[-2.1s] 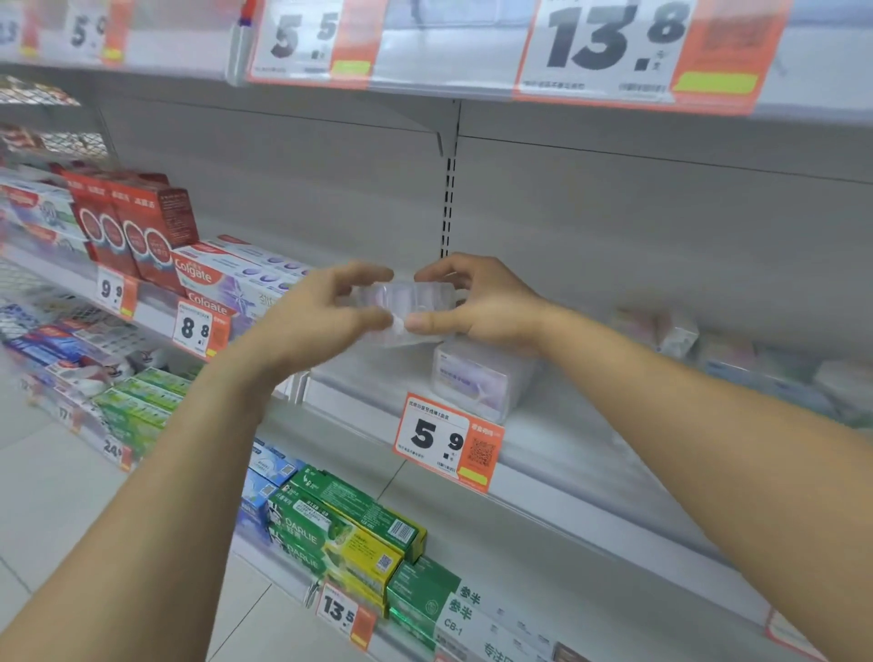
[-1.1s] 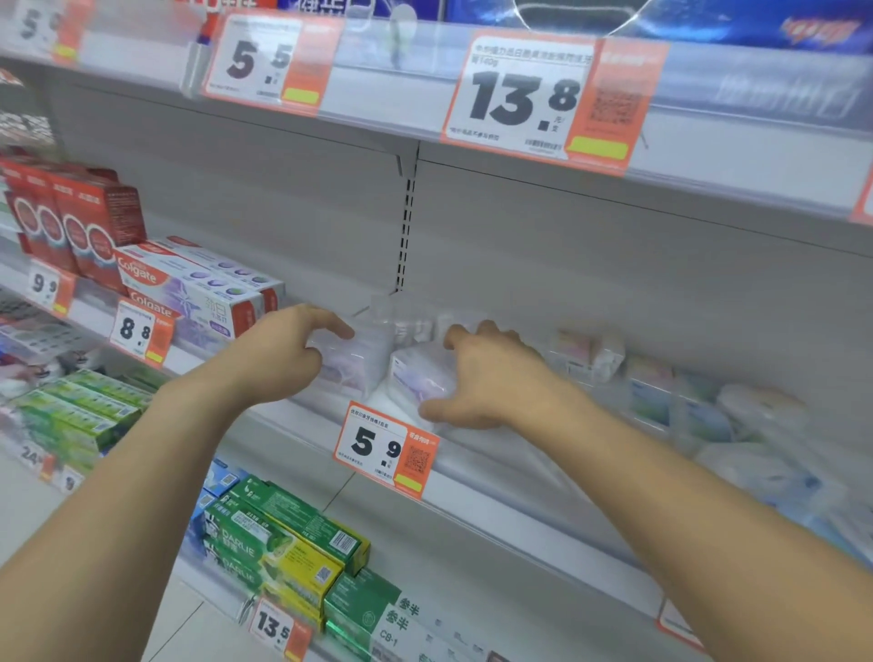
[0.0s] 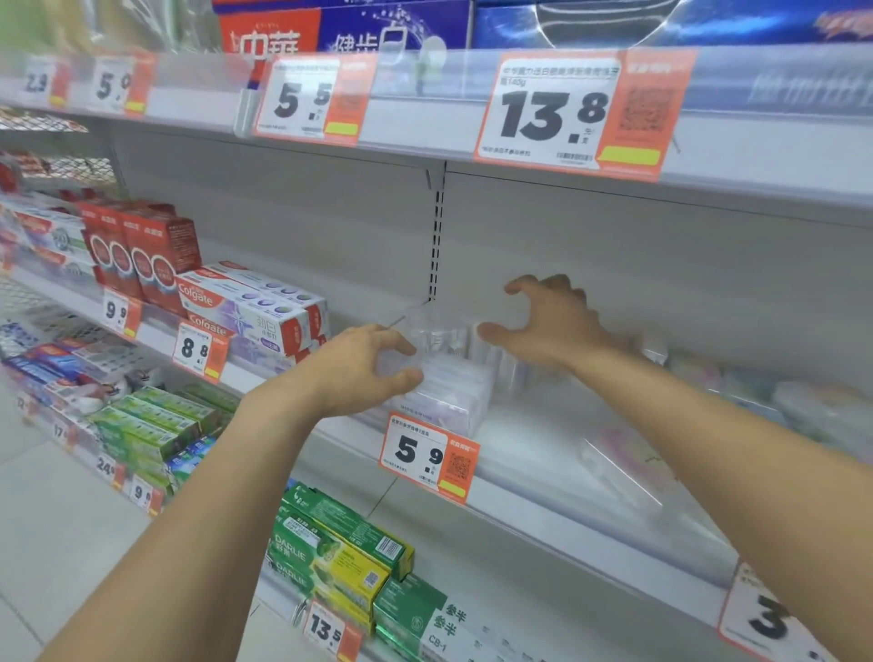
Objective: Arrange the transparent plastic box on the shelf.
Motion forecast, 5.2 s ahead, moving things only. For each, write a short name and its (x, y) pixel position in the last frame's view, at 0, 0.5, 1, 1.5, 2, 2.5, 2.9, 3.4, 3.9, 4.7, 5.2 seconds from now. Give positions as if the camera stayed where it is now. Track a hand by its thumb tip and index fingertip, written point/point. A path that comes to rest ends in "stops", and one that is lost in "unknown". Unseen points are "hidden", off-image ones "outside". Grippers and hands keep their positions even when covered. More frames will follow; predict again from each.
clear box with purple label: (502, 358) (495, 303) (511, 307) (523, 304) (474, 342) (484, 347) (484, 347) (484, 347) (484, 347) hidden hidden
clear box with purple label: (436, 337) hidden hidden hidden hidden (429, 318) (437, 263) (415, 278) (417, 328) hidden hidden
left hand: (422, 368)/(417, 347) (475, 275)/(473, 268) (501, 291)/(483, 265) (498, 335)/(503, 252) (429, 292)/(426, 273) (440, 314)/(396, 282) (439, 298)/(417, 243) (390, 285)/(377, 264) (399, 318)/(393, 296) (418, 323)/(416, 311) (437, 329)/(424, 315)
right hand: (482, 325)/(506, 292) (510, 354)/(503, 273) (512, 365)/(521, 265) (541, 307)/(522, 285) (466, 335)/(501, 313) (468, 303)/(487, 292) (437, 263)/(441, 267) (421, 299)/(441, 248) (426, 322)/(427, 305) (445, 359)/(471, 332) (480, 336)/(499, 309)

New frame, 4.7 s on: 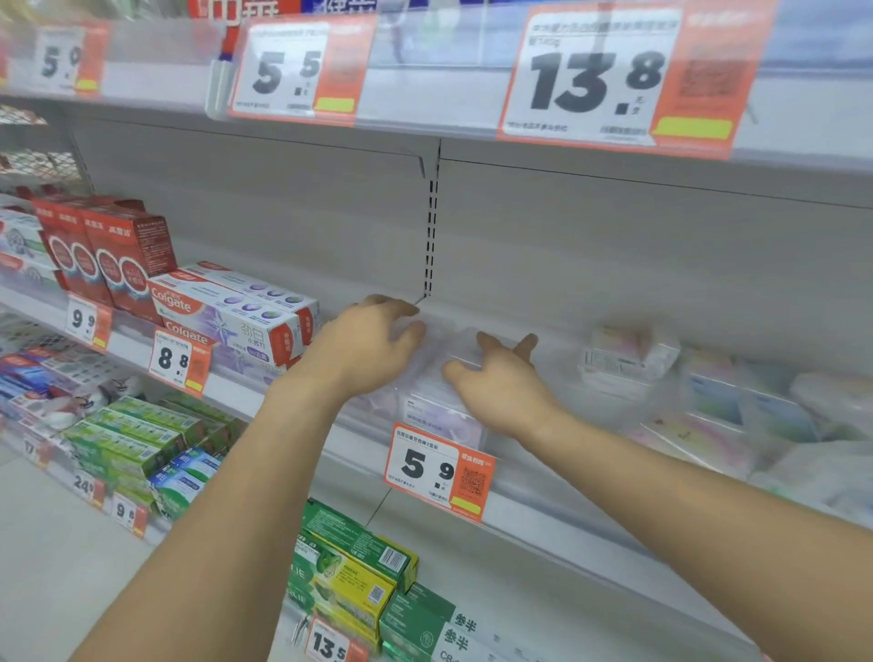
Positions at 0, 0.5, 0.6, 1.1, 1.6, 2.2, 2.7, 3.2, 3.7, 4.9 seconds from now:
clear box with pink label: (682, 448) (682, 448) (682, 448) (682, 448) (684, 480) (752, 471) outside outside outside outside
clear box with pink label: (690, 445) (690, 445) (690, 445) (690, 445) (690, 445) (690, 445) (690, 445) (704, 455) (725, 440) (813, 479)
clear box with blue-green label: hidden hidden hidden (827, 518) outside outside outside stops
left hand: (420, 325)/(416, 312) (443, 332)/(425, 316) (458, 314)/(447, 301) (711, 514)/(683, 446) (744, 523)/(665, 430) (756, 508)/(783, 413) (789, 411)/(766, 412) (797, 508)/(699, 437) (752, 406)/(723, 392) (816, 527)/(784, 430)
right hand: (451, 363)/(476, 332) (490, 338)/(506, 307) (553, 345)/(551, 326) (781, 519)/(754, 452) (823, 537)/(781, 491) outside outside outside outside outside

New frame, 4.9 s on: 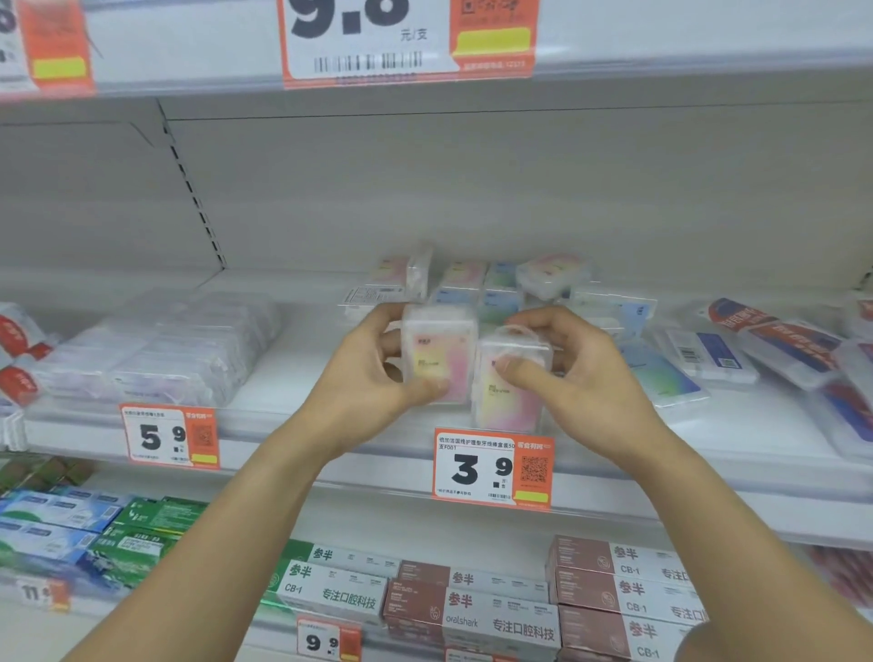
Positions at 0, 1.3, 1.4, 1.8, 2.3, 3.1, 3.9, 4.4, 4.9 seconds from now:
clear box with pink label: (510, 382) (477, 392) stops
clear box with pink label: (439, 352) hidden hidden (395, 388) stops
clear box with blue-green label: (567, 377) (567, 377) (567, 377) (563, 394) (582, 356) (568, 364) (541, 395) stops
clear box with blue-green label: (663, 378) (663, 378) (674, 370) (731, 373) (787, 346) (692, 372) (632, 403) (626, 405) (619, 403)
left hand: (450, 388)/(432, 318) (516, 373)/(490, 317) (533, 345)/(501, 293) (603, 376)/(620, 331) (607, 388)/(620, 324) (614, 348)/(580, 314) (587, 395)/(544, 382) (524, 332)/(464, 353) (500, 290)/(458, 330)
right hand: (498, 361)/(502, 329) (613, 360)/(639, 334) (622, 382)/(654, 338) (677, 413)/(696, 369) (700, 343)/(769, 305) (671, 357)/(704, 329) (601, 394)/(592, 366) (595, 399)/(573, 361) (621, 350)/(592, 331)

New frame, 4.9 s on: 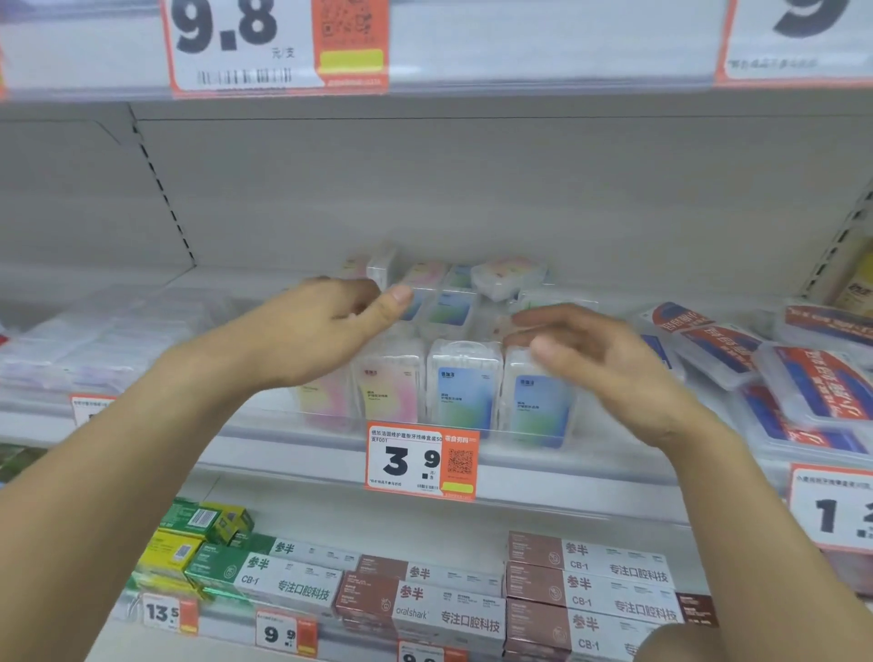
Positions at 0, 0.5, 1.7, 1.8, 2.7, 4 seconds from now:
clear box with pink label: (521, 329) (521, 329) (499, 290) (476, 285) (406, 300) (332, 334)
clear box with blue-green label: (561, 313) (561, 313) (551, 309) (551, 308) (525, 303) (465, 337)
clear box with red and blue label: (657, 355) (622, 353) (620, 375) stops
left hand: (413, 289)/(390, 328) (431, 224)/(434, 233) (511, 331)/(500, 273) (491, 315)/(489, 262) (415, 302)/(424, 264) (365, 306)/(360, 314)
right hand: (525, 347)/(513, 329) (588, 380)/(595, 332) (561, 316)/(566, 274) (560, 308)/(573, 275) (508, 276)/(533, 252) (437, 329)/(441, 320)

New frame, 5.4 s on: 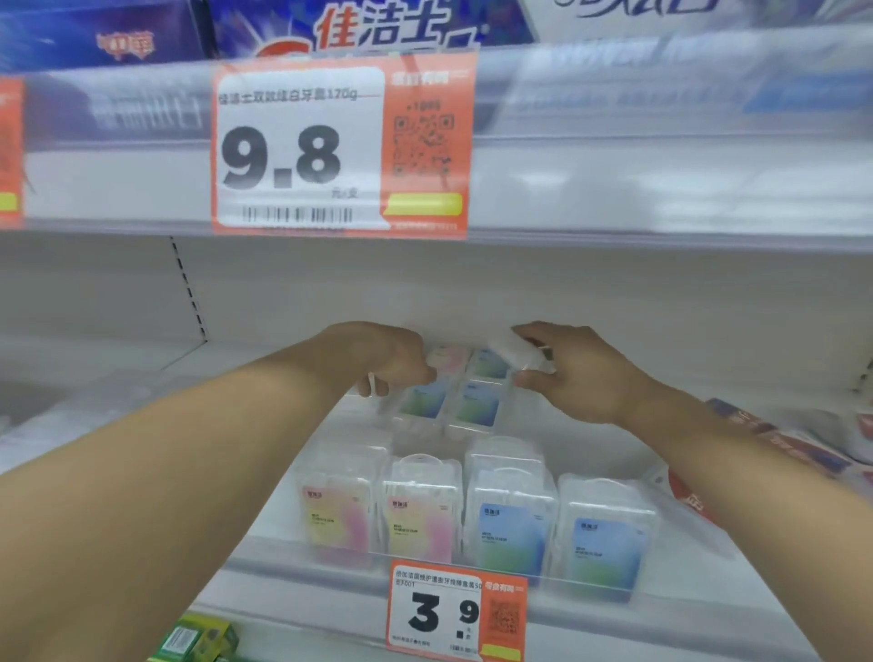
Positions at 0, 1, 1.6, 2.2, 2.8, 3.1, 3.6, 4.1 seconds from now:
clear box with pink label: (521, 351) (610, 367) (536, 336) (460, 326) (434, 427) (433, 430) (432, 433) (435, 449)
clear box with blue-green label: (423, 401) (435, 325) (436, 349) (315, 330) (324, 349) (365, 357) (372, 366) (400, 358)
left hand: (422, 376)/(407, 383) (465, 328)/(427, 279) (513, 325)/(454, 294) (320, 262)/(327, 276) (325, 320)/(323, 298) (356, 327)/(357, 309) (363, 335)/(362, 319) (394, 320)/(390, 301)
right hand: (513, 377)/(508, 336) (612, 413)/(622, 360) (527, 413)/(559, 279) (489, 318)/(503, 283) (430, 418)/(428, 392) (432, 426)/(441, 402) (429, 437)/(438, 413) (437, 393)/(448, 380)

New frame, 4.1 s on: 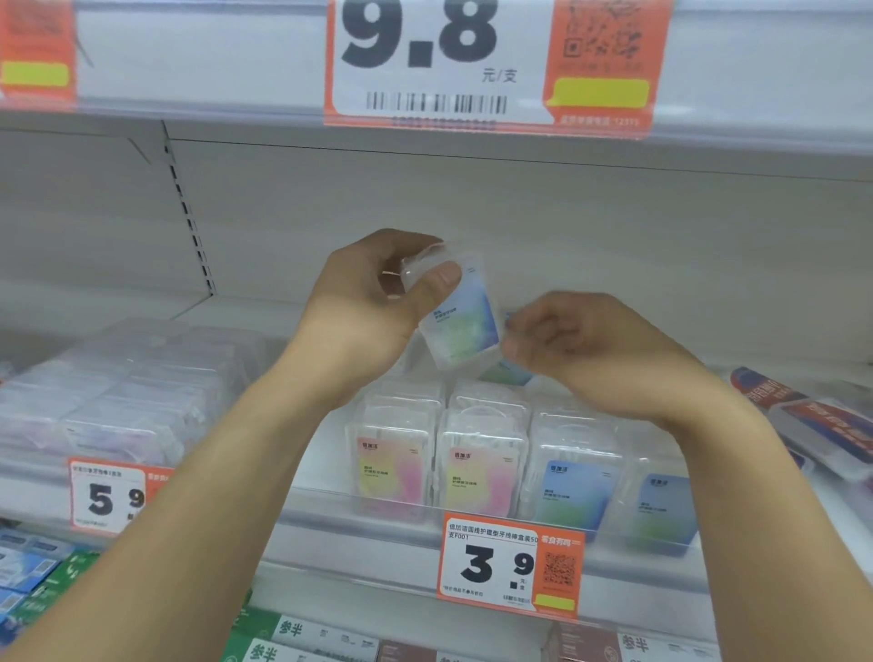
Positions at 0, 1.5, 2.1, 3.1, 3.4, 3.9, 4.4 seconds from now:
clear box with blue-green label: (456, 308) (661, 427) stops
clear box with blue-green label: (507, 371) hidden hidden (525, 336) (561, 300) (570, 311) (568, 370)
clear box with blue-green label: (630, 358) (630, 358) (630, 358) (663, 329) (669, 320) (663, 318) (645, 371)
left hand: (461, 264)/(448, 246) (613, 499)/(592, 392) (612, 382)/(577, 333) (548, 365)/(521, 325) (607, 304)/(552, 281) (591, 280)/(561, 259) (594, 375)/(577, 348)
right hand: (498, 347)/(503, 334) (707, 531)/(630, 425) (673, 308)/(656, 315) (687, 301)/(666, 314) (682, 307)/(665, 308) (697, 325)/(702, 286) (654, 372)/(648, 339)

